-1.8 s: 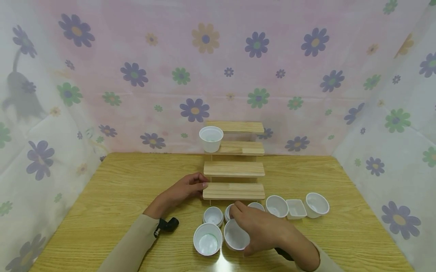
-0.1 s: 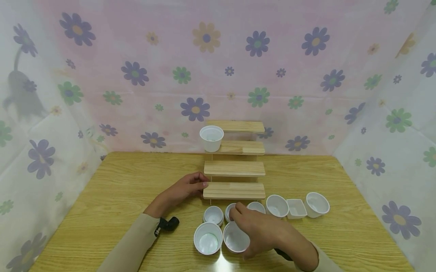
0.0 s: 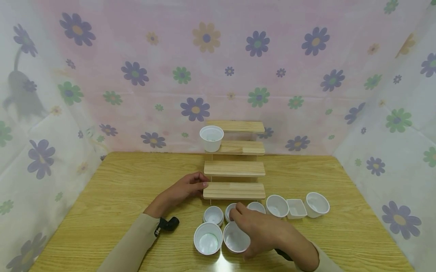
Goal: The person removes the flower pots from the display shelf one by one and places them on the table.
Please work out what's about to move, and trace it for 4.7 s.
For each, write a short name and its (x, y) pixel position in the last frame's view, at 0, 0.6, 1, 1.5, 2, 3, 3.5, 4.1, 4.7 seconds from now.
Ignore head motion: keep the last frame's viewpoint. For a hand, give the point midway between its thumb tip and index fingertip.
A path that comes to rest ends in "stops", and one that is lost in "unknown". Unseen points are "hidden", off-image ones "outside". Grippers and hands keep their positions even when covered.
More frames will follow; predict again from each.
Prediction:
right hand: (233, 240) (225, 220) (224, 199) (225, 178) (223, 167) (215, 142) (208, 136) (208, 135) (208, 139)

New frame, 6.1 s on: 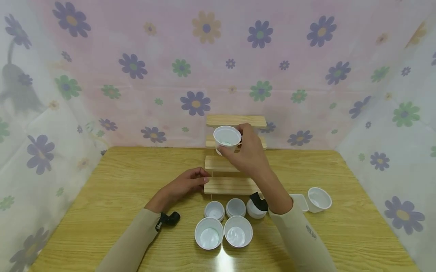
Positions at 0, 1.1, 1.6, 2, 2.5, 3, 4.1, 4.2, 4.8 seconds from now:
white round plastic pot: (227, 139) (241, 155) (244, 166) (246, 172) (251, 177) (257, 182) (266, 201) (267, 204) (270, 219)
right hand: (222, 139) (235, 154) (236, 165) (239, 171) (244, 176) (249, 180) (257, 200) (258, 203) (263, 218)

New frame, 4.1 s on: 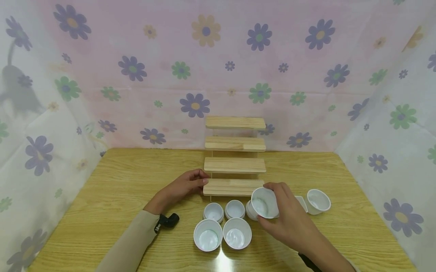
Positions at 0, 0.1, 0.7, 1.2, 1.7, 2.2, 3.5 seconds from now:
white round plastic pot: (265, 203) (266, 206) (269, 220) (268, 230) (266, 232) stops
right hand: (256, 202) (258, 205) (262, 220) (261, 233) (259, 237) (258, 237) (260, 229)

